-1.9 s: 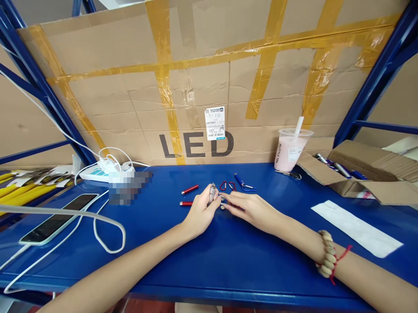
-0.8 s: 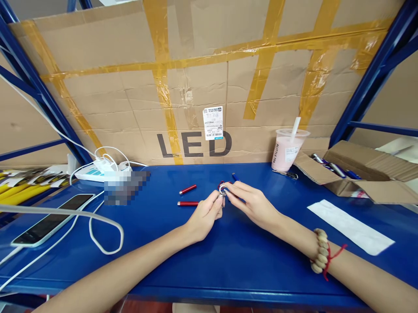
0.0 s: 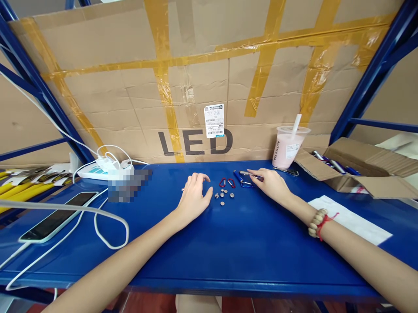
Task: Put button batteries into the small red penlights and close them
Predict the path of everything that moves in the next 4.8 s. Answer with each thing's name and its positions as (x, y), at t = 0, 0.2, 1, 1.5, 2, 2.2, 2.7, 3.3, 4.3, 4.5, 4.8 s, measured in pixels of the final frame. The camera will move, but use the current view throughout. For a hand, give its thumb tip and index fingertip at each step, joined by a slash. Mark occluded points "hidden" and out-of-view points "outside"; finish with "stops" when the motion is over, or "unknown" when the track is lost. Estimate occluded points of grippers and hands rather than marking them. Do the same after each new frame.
red penlight: hidden hidden (201, 178) (203, 177) (205, 177) (215, 187) (218, 193) stops
button battery: (222, 203) (222, 203) (222, 203) (222, 203) (226, 204) (227, 198) (225, 191) hidden hidden hidden hidden
left hand: (211, 188)/(209, 182) (206, 187)/(208, 186) (203, 179)/(204, 178) (209, 178)/(207, 176) (211, 179)/(208, 176) (219, 189)/(220, 187) (223, 196)/(225, 193) (221, 194)/(224, 193) stops
right hand: (250, 175)/(246, 170) (248, 178)/(244, 174) (229, 200)/(221, 192) (225, 210)/(219, 203) (226, 206)/(224, 205) (228, 197)/(227, 197) (226, 192)/(225, 193) (226, 195)/(226, 192) (230, 189)/(228, 189) (230, 190)/(226, 190) (228, 196)/(221, 194)

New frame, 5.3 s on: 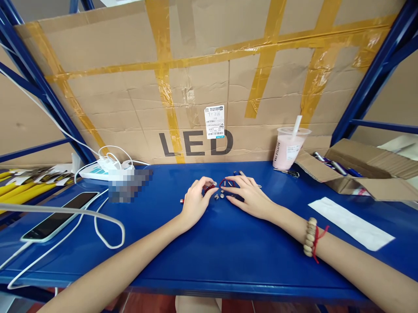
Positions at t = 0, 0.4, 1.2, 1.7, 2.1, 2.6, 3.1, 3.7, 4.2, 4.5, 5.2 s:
red penlight: (209, 186) (212, 189) (214, 190) (216, 192) (215, 190) (216, 190) (217, 191) (215, 193) (215, 195) (217, 192) (221, 195)
button battery: hidden hidden hidden hidden (234, 196) (232, 195) (229, 190) (229, 185) (229, 185) (226, 183) (229, 192)
left hand: (216, 187)/(215, 185) (222, 191)/(217, 189) (223, 193)/(221, 191) (224, 195)/(225, 192) (223, 192)/(221, 189) (222, 191)/(222, 189) (222, 191)/(224, 190) (222, 192)/(224, 191) (224, 194)/(224, 193) (224, 193)/(225, 190) (225, 196)/(230, 195)
right hand: (229, 195)/(221, 190) (229, 197)/(226, 196) (228, 198)/(228, 198) (229, 191)/(227, 190) (231, 187)/(229, 187) (230, 196)/(231, 195) (229, 190)/(230, 191) (230, 186)/(234, 193) (231, 187)/(228, 187) (231, 188)/(225, 185) (230, 191)/(227, 185)

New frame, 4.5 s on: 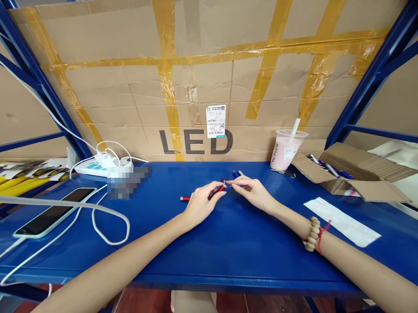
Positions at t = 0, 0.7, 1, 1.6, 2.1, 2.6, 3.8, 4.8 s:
red penlight: (217, 190) (222, 193) (224, 198) (226, 205) (222, 197) stops
button battery: (227, 182) (230, 191) hidden hidden hidden hidden hidden hidden
left hand: (225, 192)/(225, 188) (226, 194)/(231, 193) (227, 199)/(233, 199) (228, 206)/(234, 201) (226, 197)/(231, 198) (226, 196)/(231, 200) (228, 202)/(235, 199) (225, 199)/(230, 202)
right hand: (232, 186)/(225, 183) (232, 190)/(228, 183) (232, 197)/(233, 195) (231, 204)/(234, 205) (230, 196)/(231, 197) (238, 193)/(232, 197) (232, 201)/(233, 202) (237, 194)/(233, 196)

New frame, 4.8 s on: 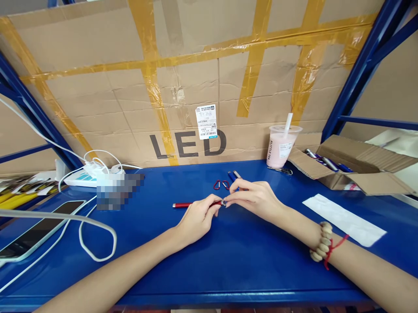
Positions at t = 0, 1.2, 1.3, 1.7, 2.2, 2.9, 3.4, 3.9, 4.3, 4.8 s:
red penlight: (217, 203) (215, 205) (216, 204) (202, 191) (205, 193) (208, 195) (207, 195) (205, 193) (208, 203) (205, 202)
button battery: (216, 198) (216, 198) (216, 198) (216, 198) (216, 198) (213, 197) (211, 195) (212, 190) (215, 192) hidden
left hand: (218, 204)/(223, 207) (220, 207)/(221, 206) (221, 206)/(223, 205) (208, 189)/(212, 186) (211, 198)/(210, 196) (208, 202)/(210, 201) (208, 202)/(210, 201) (211, 197)/(208, 199) (220, 200)/(213, 204) (217, 196)/(211, 206)
right hand: (229, 199)/(226, 201) (224, 204)/(227, 208) (224, 204)/(227, 207) (227, 194)/(227, 196) (226, 201)/(221, 194) (219, 218)/(211, 202) (219, 211)/(213, 200) (223, 201)/(213, 197) (226, 204)/(216, 195) (227, 210)/(216, 206)

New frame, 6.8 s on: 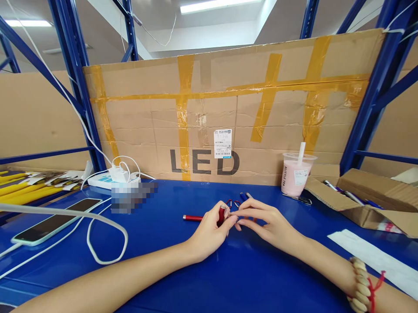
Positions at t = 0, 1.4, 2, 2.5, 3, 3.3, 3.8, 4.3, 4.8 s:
red penlight: (221, 216) (223, 216) (233, 214) (233, 218) (234, 223) (229, 217) stops
silver penlight end cap: hidden (237, 221) (242, 206) (244, 218) (242, 223) (241, 216) (242, 209) stops
left hand: (238, 214)/(226, 219) (238, 214)/(228, 219) (232, 209)/(235, 224) (239, 218)/(244, 224) (238, 224)/(247, 228) (238, 217)/(243, 220) (239, 220)/(236, 216) (239, 218)/(236, 215) (237, 216)/(236, 214)
right hand: (242, 220)/(232, 216) (240, 224)/(237, 222) (247, 204)/(246, 207) (243, 218)/(245, 219) (240, 224)/(245, 227) (240, 212)/(244, 216) (243, 208)/(245, 212) stops

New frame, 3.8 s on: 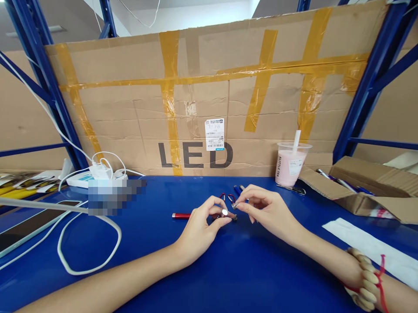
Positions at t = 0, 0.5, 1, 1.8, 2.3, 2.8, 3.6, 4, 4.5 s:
silver penlight end cap: (234, 205) (235, 203) (234, 203) (234, 215) (236, 216) (238, 218) (233, 213) stops
left hand: (231, 217)/(227, 212) (231, 215)/(228, 212) (228, 213)/(228, 211) (232, 218)/(230, 220) (231, 219)/(236, 220) (229, 217)/(237, 224) (230, 217)/(233, 219) stops
right hand: (235, 204)/(238, 207) (237, 202)/(238, 204) (236, 203)/(238, 205) (234, 214)/(237, 216) (234, 217)/(239, 219) (239, 211)/(238, 217) (233, 210)/(235, 214) stops

